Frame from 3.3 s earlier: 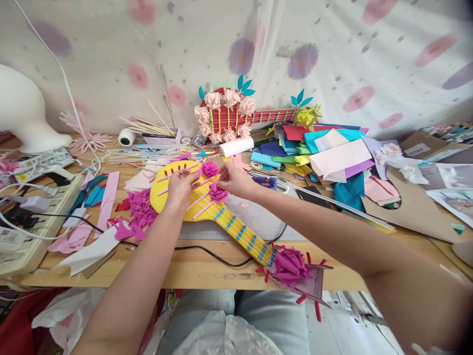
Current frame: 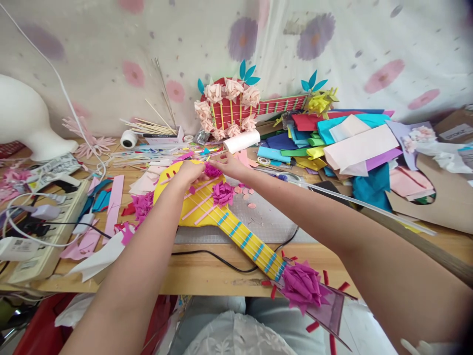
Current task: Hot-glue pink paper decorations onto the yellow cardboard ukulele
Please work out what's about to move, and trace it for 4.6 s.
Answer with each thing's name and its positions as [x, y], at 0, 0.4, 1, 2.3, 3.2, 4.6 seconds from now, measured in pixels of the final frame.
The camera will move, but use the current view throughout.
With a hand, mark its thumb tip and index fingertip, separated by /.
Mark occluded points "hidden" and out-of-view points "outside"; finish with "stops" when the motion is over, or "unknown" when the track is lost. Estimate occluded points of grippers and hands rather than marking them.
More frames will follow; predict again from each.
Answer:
blue hot glue gun: [279, 177] [279, 177] [279, 177] [273, 179] [249, 172] [242, 171]
small magenta paper petal: [192, 190] [192, 190] [186, 189] hidden [213, 184] [213, 185]
left hand: [209, 169]/[205, 170] [197, 171]/[192, 164] [195, 189]/[190, 190] unknown
right hand: [209, 163]/[219, 159] [226, 164]/[232, 167] [264, 199]/[267, 201] [268, 188]/[275, 187] [243, 182]/[248, 183] [237, 181]/[244, 182]

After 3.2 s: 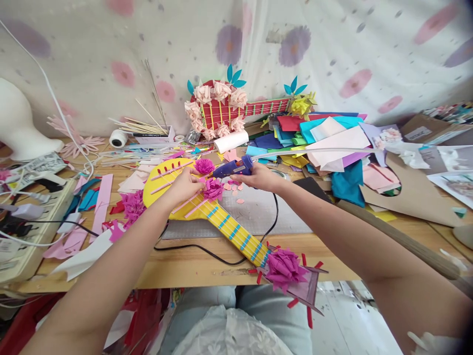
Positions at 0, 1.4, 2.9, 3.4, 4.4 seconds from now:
blue hot glue gun: [234, 168] [229, 167] [258, 172] stops
small magenta paper petal: [202, 180] [202, 181] [200, 169] [197, 165] hidden
left hand: [205, 187]/[201, 175] [205, 186]/[201, 174] [209, 170]/[201, 172] [198, 168]/[188, 165] [202, 181]/[193, 172]
right hand: [230, 177]/[236, 179] [225, 177]/[232, 178] [204, 174]/[213, 162] [196, 170]/[209, 163] [202, 169]/[203, 155]

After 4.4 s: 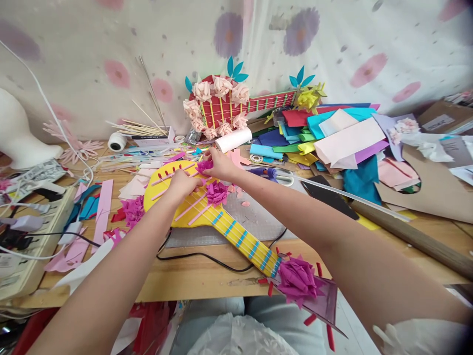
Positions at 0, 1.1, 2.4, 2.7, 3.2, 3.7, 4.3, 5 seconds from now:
left hand: [204, 185]/[195, 176] [200, 181]/[198, 175] [205, 170]/[202, 169] [209, 170]/[207, 169] [193, 169]/[190, 167] [195, 178]/[185, 171] [195, 183]/[193, 186] [189, 182]/[189, 184]
right hand: [204, 172]/[205, 157] [208, 169]/[206, 158] [208, 169]/[206, 158] [208, 169]/[206, 158] [219, 166]/[218, 155] [259, 195]/[258, 196] [269, 188]/[276, 185] [259, 182]/[266, 186]

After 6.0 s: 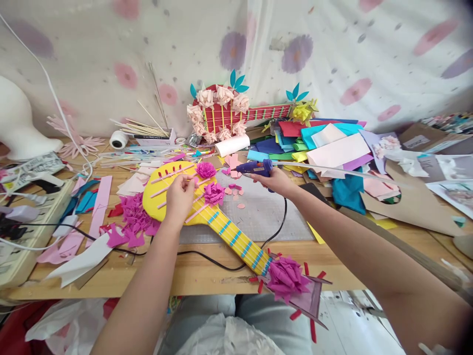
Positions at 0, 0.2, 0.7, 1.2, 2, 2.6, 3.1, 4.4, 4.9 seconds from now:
blue hot glue gun: [255, 168] [244, 170] [234, 170] [232, 170] [237, 168] [259, 178] stops
left hand: [195, 180]/[194, 180] [203, 186]/[197, 181] [203, 187]/[195, 181] [204, 186]/[196, 182] [203, 184]/[193, 180] [194, 182]/[183, 177] [200, 184]/[187, 177] [201, 180]/[200, 175] unknown
right hand: [249, 175]/[255, 181] [240, 180]/[246, 184] [229, 181]/[233, 179] [228, 181]/[235, 182] [233, 179]/[242, 182] [254, 185]/[259, 185] [243, 195]/[252, 193] [209, 172]/[206, 159] [210, 171]/[206, 159]

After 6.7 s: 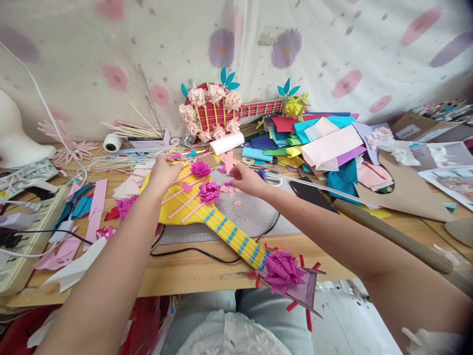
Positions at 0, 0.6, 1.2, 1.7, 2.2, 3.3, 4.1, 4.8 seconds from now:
blue hot glue gun: [259, 174] [259, 174] [253, 176] [251, 169] [226, 168] [224, 167] [256, 177] [262, 174]
small magenta paper petal: [187, 186] [185, 186] [183, 188] [184, 186] [197, 183] [197, 182] [192, 171] [200, 167]
right hand: [233, 182]/[230, 177] [264, 199]/[275, 200] [252, 184]/[259, 183] [249, 178]/[253, 179] [222, 180]/[227, 179] [219, 180]/[227, 178] [254, 186]/[258, 185] [210, 180]/[217, 171]

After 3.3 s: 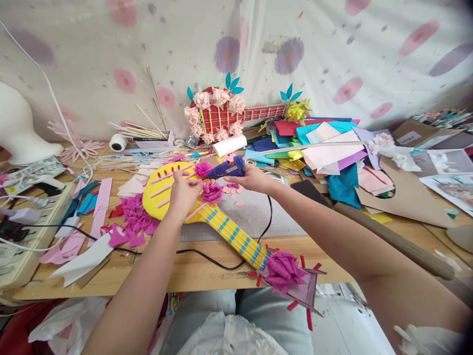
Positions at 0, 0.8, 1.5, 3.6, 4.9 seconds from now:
blue hot glue gun: [228, 168] [258, 178] [264, 176] stops
small magenta paper petal: [200, 181] [196, 171] [204, 167] hidden hidden
left hand: [202, 183]/[190, 174] [199, 173]/[187, 164] [210, 172]/[201, 156] [209, 174]/[207, 155] [207, 181]/[204, 151]
right hand: [223, 179]/[230, 178] [256, 187]/[259, 186] [214, 180]/[221, 171] unknown

